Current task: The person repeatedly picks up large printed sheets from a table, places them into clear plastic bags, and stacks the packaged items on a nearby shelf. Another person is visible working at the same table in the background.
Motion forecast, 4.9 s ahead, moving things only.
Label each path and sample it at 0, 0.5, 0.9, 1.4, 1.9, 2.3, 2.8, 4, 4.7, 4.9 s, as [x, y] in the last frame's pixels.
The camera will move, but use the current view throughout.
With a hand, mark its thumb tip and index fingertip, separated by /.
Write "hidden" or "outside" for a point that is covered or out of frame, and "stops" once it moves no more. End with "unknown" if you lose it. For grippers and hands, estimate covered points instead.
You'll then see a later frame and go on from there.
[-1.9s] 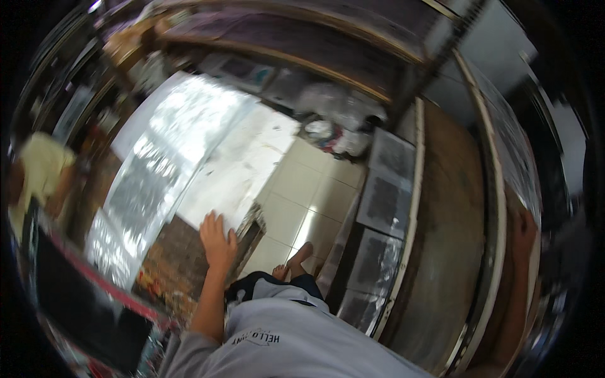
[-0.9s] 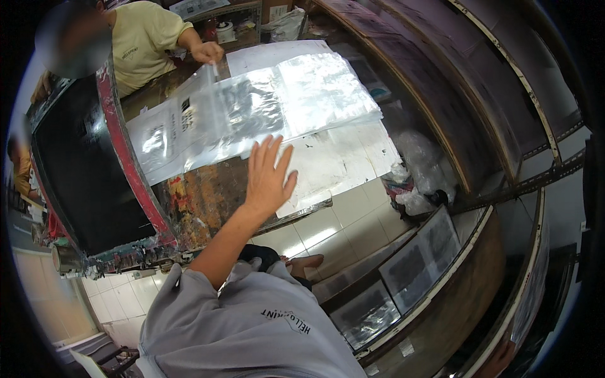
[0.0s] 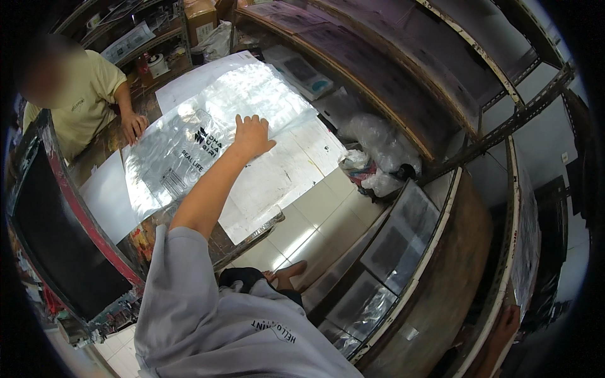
clear plastic bag with black print: [194, 154] [242, 178] [430, 205] [484, 258] hidden [480, 358] [481, 351] [489, 347] stops
left hand: [270, 139]/[261, 124] [320, 159]/[322, 152] [412, 259]/[441, 244] [436, 333]/[462, 321] outside [368, 283]/[373, 277] [267, 275]/[262, 272] [281, 277]/[277, 275] [305, 278]/[306, 275] [286, 265]/[289, 260]
right hand: [510, 309]/[508, 314] [510, 310]/[512, 308] [477, 242]/[452, 230] [485, 273]/[483, 269] unknown

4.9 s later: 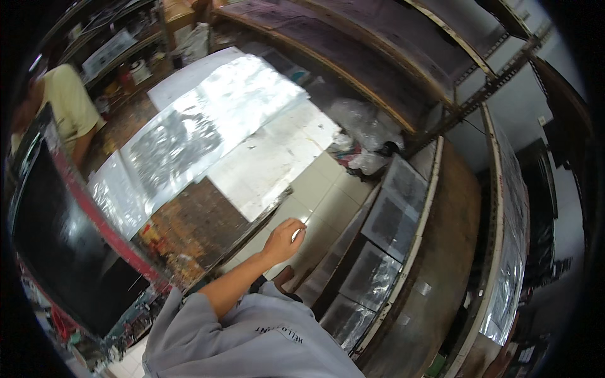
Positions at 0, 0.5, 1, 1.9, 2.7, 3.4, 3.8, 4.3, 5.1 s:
left hand: [302, 233]/[304, 229] [249, 237]/[243, 215] [241, 230]/[237, 208] [242, 231]/[239, 210] [242, 231]/[238, 210] [243, 233]/[239, 211] [246, 235]/[241, 213] stops

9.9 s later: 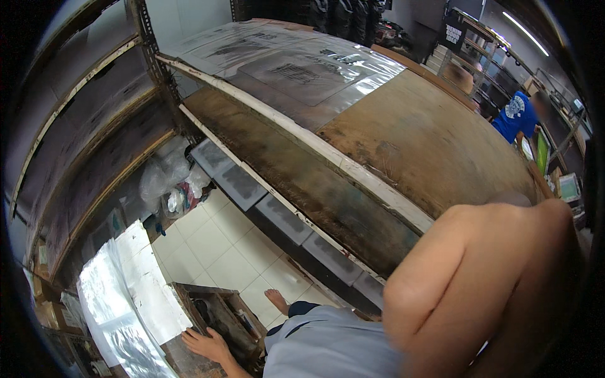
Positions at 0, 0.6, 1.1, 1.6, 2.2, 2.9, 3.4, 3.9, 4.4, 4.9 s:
clear plastic bag with black print: outside outside [146, 350] [147, 346] [198, 265] [270, 246] [454, 198] [435, 167] [440, 164] [450, 161]
left hand: [204, 331]/[184, 330] [208, 333]/[189, 333] [158, 303]/[138, 302] [135, 286]/[128, 282] [264, 291]/[260, 269] [366, 297]/[367, 274] [313, 316]/[292, 294] [299, 336]/[296, 338] [289, 327]/[289, 327] [293, 335]/[293, 338]
right hand: outside/[450, 377] outside/[397, 367] [296, 276]/[311, 241] [307, 269]/[302, 248] [262, 238]/[257, 192] [289, 249]/[273, 204] [505, 103]/[499, 94] [465, 118]/[464, 113] [465, 110]/[467, 111] [465, 100]/[462, 97]

